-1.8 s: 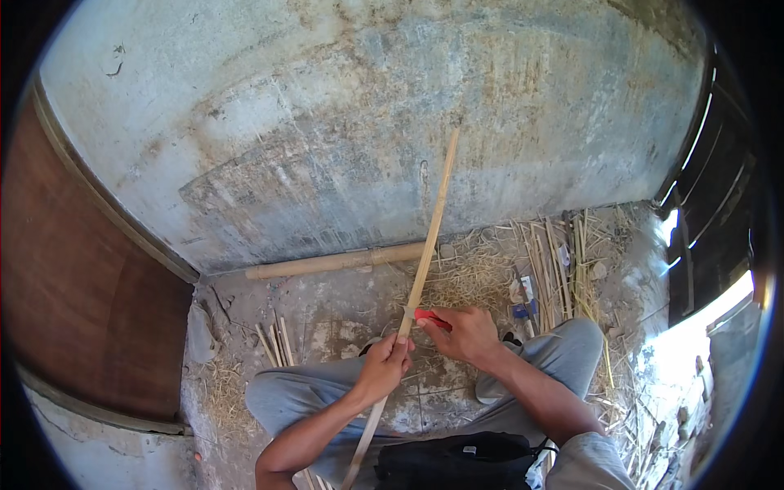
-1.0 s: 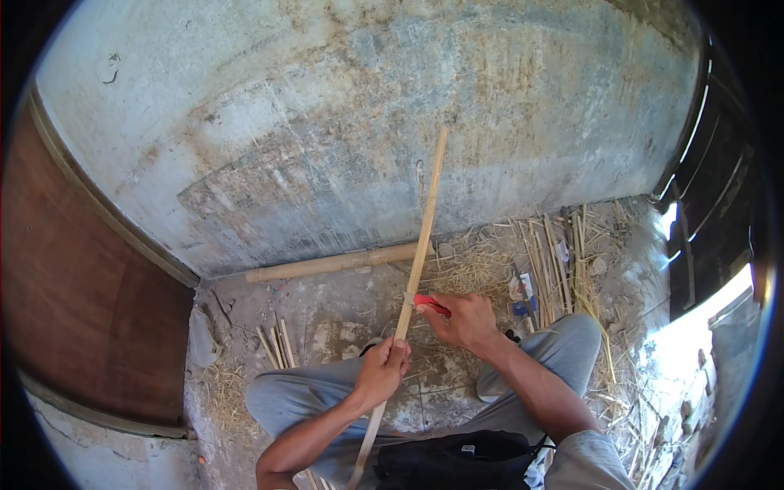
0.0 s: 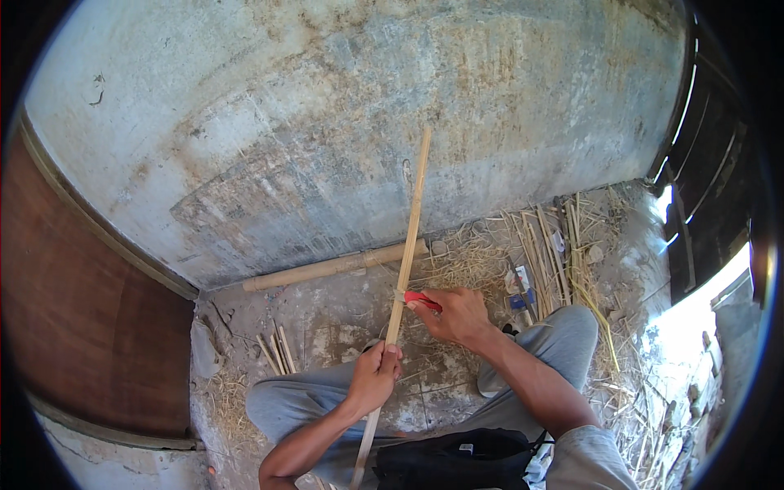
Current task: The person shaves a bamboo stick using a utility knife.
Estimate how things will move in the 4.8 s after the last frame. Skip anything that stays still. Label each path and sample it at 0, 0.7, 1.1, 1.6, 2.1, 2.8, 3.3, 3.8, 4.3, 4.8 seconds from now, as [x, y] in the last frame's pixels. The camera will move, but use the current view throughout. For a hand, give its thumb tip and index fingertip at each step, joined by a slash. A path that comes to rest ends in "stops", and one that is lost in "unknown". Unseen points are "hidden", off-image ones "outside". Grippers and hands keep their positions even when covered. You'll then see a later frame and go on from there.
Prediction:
long thin bamboo strip: [397, 311] [400, 318] [401, 328] [421, 340] [377, 332] [383, 309] [318, 284] [330, 160] [518, 186] [472, 248]
red utility knife: [421, 300] [430, 282] [438, 275] [482, 234] [452, 267] [468, 243] [448, 276] [436, 281] [469, 265] [484, 280]
left hand: [393, 345]/[398, 357] [394, 353]/[398, 369] [396, 359]/[399, 372] [385, 409]/[387, 419] [351, 388]/[359, 401] [368, 326]/[361, 342] [304, 297]/[302, 289] [363, 245]/[363, 221] [431, 290]/[426, 281] [396, 318]/[399, 332]
right hand: [416, 307]/[427, 302] [422, 288]/[433, 287] [432, 278]/[441, 276] [471, 232]/[479, 242] [441, 276]/[455, 278] [445, 248]/[441, 254] [430, 275]/[439, 265] [415, 283]/[421, 278] [438, 259]/[443, 265] [468, 268]/[450, 273]

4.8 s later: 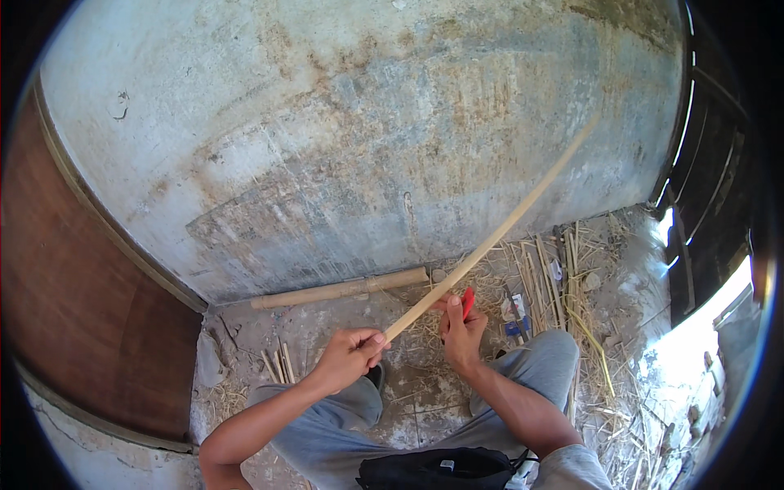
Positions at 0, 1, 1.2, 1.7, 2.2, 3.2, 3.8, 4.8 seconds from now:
long thin bamboo strip: [456, 276] [424, 320] [426, 328] [444, 327] [444, 330] [449, 319] [420, 344] [401, 361]
red utility knife: [467, 305] [466, 289] [452, 314] [419, 394] [426, 391] [429, 385] [453, 332] [489, 292]
left hand: [384, 336]/[387, 349] [370, 379]/[373, 384] [375, 386]/[381, 396] [386, 396]/[395, 405] [392, 399]/[396, 408] [386, 407]/[390, 414] [348, 447]/[353, 447] [324, 469]/[328, 471]
right hand: [451, 294]/[436, 298] [441, 293]/[440, 299] [444, 315]/[445, 316] [415, 405]/[426, 389] [423, 398]/[433, 385] [425, 390]/[436, 375] [448, 337]/[456, 326] [486, 290]/[489, 307]

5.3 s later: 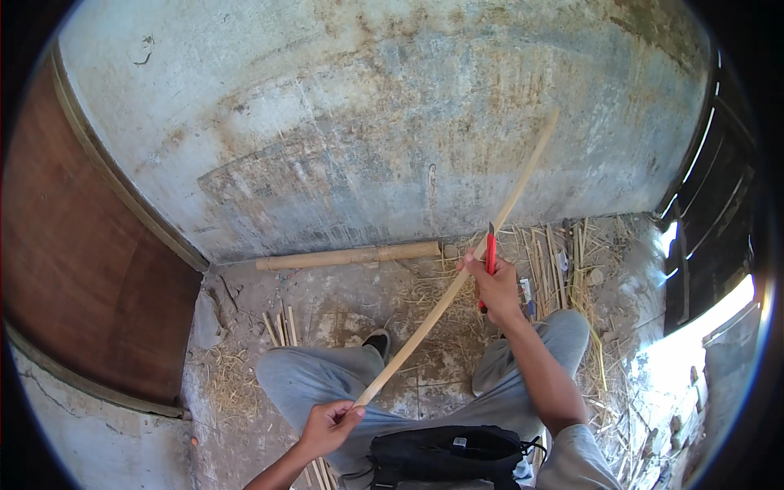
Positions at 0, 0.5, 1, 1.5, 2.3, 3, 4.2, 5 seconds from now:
long thin bamboo strip: [439, 311] [444, 303] [442, 292] [436, 314] [444, 298] [416, 291] [410, 288] [410, 292]
red utility knife: [491, 255] [481, 274] [460, 288] [492, 273] [478, 278] [457, 257] [430, 288] [430, 290]
left hand: [361, 411]/[361, 416] [385, 385]/[370, 351] [393, 368]/[395, 359] [367, 411]/[370, 403] [442, 329]/[434, 302] [413, 315]/[421, 316] [404, 304]/[417, 310] [401, 300]/[413, 315]
right hand: [469, 255]/[466, 260] [453, 278]/[455, 272] [447, 290]/[442, 292] [467, 272]/[465, 271] [452, 285]/[454, 286] [446, 269]/[450, 268] [429, 296]/[435, 286] [427, 298]/[433, 286]

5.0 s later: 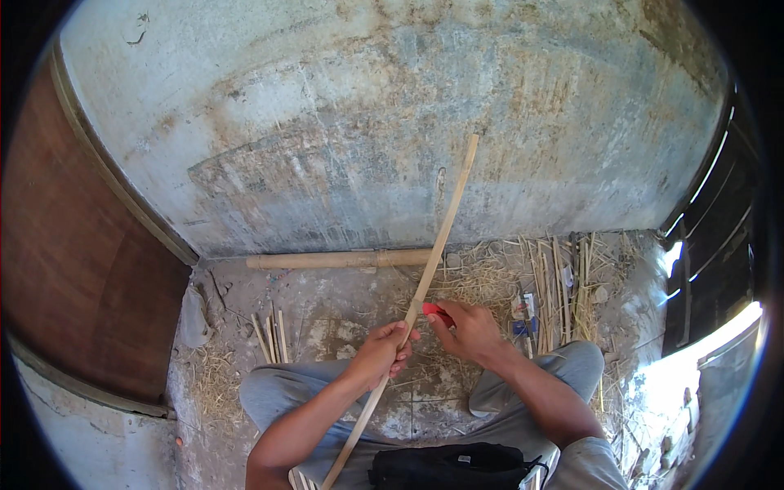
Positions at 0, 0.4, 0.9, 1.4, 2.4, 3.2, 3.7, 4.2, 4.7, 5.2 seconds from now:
long thin bamboo strip: [413, 312] [412, 315] [416, 319] [425, 322] [424, 321] [412, 318] [429, 325] [411, 310] stops
red utility knife: [436, 312] [435, 315] [447, 304] [472, 277] [493, 258] [439, 316] [475, 275] [440, 316] stops
left hand: [403, 322]/[415, 338] [404, 323]/[414, 337] [408, 329]/[410, 349] [412, 342]/[412, 362] [409, 342]/[411, 361] [408, 325]/[412, 343] [418, 345]/[419, 363] [406, 325]/[410, 343] stops
right hand: [432, 321]/[440, 308] [431, 321]/[444, 316] [441, 307]/[451, 306] [467, 278]/[478, 277] [492, 263]/[497, 270] [432, 318]/[444, 316] [467, 276]/[477, 279] [434, 319]/[443, 315] stops

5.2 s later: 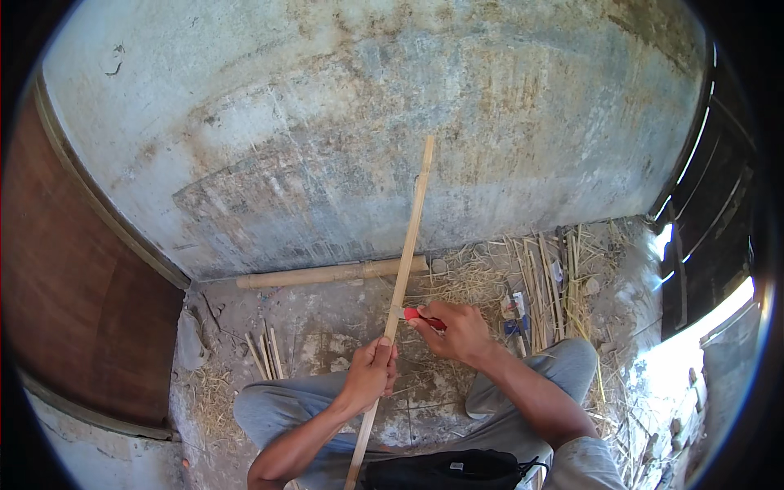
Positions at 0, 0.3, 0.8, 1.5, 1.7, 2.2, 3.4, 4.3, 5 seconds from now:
long thin bamboo strip: [394, 315] [393, 315] [393, 315] [395, 322] [413, 334] [420, 330] [409, 325] [412, 329] [400, 335]
red utility knife: [421, 318] [420, 317] [420, 316] [426, 307] [456, 273] [482, 250] [479, 262] [453, 280] [424, 324]
left hand: [387, 338]/[392, 357] [386, 338]/[392, 358] [385, 339]/[392, 358] [389, 343]/[394, 362] [401, 361]/[403, 381] [401, 359]/[404, 379] [397, 348]/[402, 366] [409, 363]/[406, 353] [416, 363]/[403, 375]
right hand: [415, 324]/[426, 317] [413, 323]/[425, 316] [414, 321]/[425, 315] [420, 310]/[430, 306] [448, 276]/[460, 278] [478, 248]/[481, 256] [463, 270]/[467, 270] [430, 292]/[435, 287] [433, 326]/[439, 324]

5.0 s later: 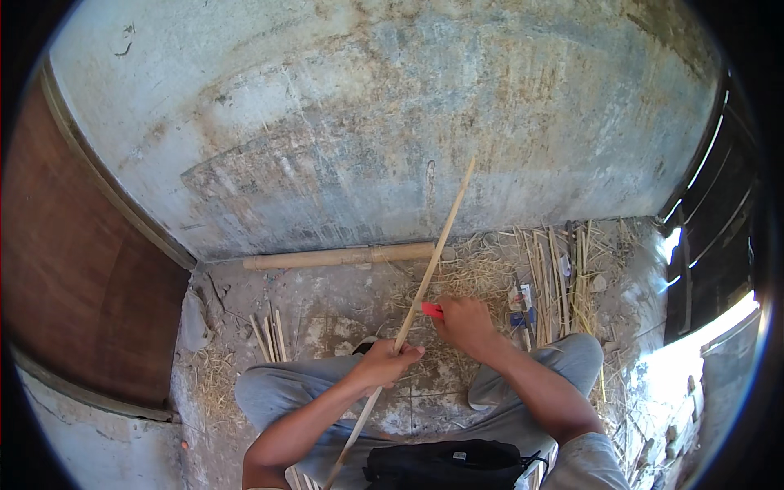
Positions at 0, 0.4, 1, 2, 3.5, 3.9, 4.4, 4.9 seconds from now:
red utility knife: [432, 311] [434, 313] [454, 283] [458, 272] [438, 294] [437, 294] [434, 292] [482, 250]
left hand: [422, 350]/[409, 362] [432, 354]/[409, 359] [414, 375]/[398, 375] [419, 344]/[403, 356] [393, 321]/[398, 333] [395, 324]/[399, 339] [393, 326]/[396, 338] [405, 348]/[403, 357]
right hand: [441, 313]/[447, 312] [446, 319]/[450, 316] [466, 292]/[467, 291] [452, 283]/[466, 271] [434, 297]/[442, 291] [432, 297]/[443, 293] [430, 296]/[439, 290] [474, 253]/[482, 255]

